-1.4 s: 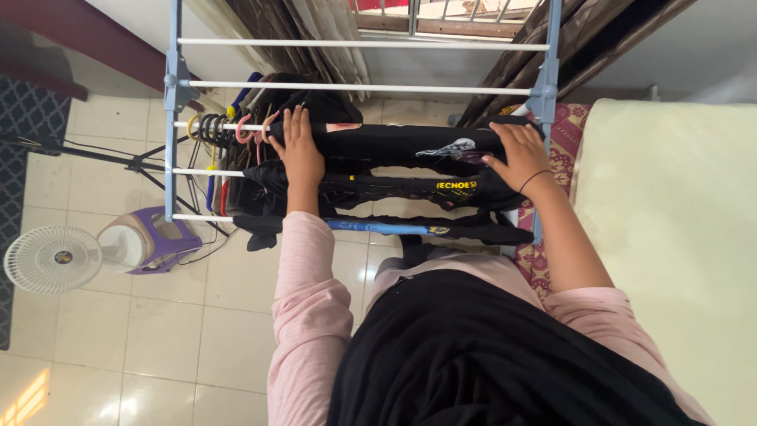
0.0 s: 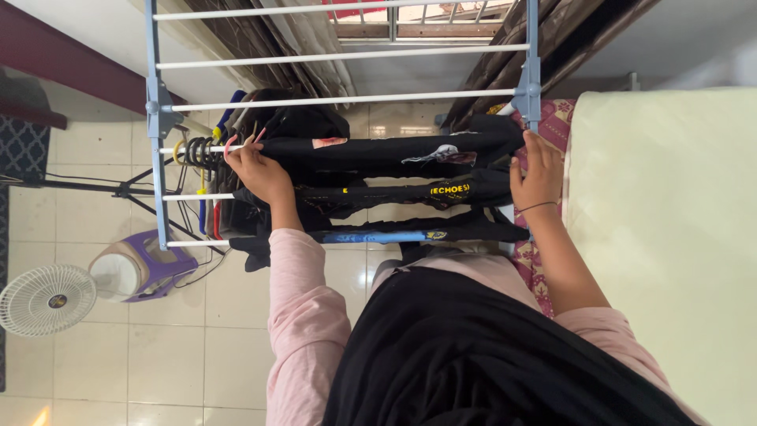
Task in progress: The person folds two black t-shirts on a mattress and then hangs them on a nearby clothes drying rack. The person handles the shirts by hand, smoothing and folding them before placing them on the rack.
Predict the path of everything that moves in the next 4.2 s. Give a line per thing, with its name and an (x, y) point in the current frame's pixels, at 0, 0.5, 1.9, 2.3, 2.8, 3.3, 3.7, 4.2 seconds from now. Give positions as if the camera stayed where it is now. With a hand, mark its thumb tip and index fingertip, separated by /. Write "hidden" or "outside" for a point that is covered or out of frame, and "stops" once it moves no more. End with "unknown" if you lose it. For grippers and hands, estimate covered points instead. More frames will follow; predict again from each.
black t-shirt with white and pink graphic: (384, 151) (382, 154) (399, 171) (428, 152) (474, 152) (474, 152) (474, 152) hidden
left hand: (256, 156)/(254, 140) (249, 159)/(254, 151) (317, 164)/(312, 152) (340, 167)/(327, 149) (453, 172)/(437, 133) (582, 267)/(597, 210) (674, 365)/(716, 325) outside
right hand: (514, 160)/(525, 131) (515, 163)/(522, 139) (481, 172)/(503, 144) (515, 152)/(559, 119) (617, 357)/(657, 381) outside outside outside

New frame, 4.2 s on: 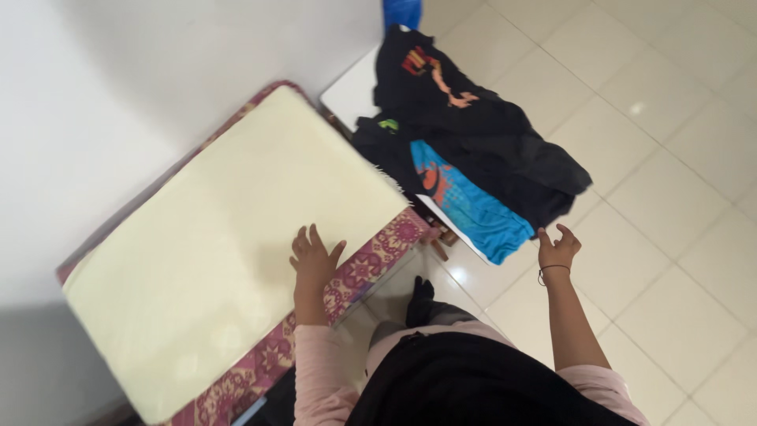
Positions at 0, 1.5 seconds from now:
black t-shirt with orange print: (479, 128) (439, 131)
left hand: (344, 245)/(311, 227) (432, 137)/(427, 131)
right hand: (538, 228)/(558, 223) (540, 213)/(551, 222)

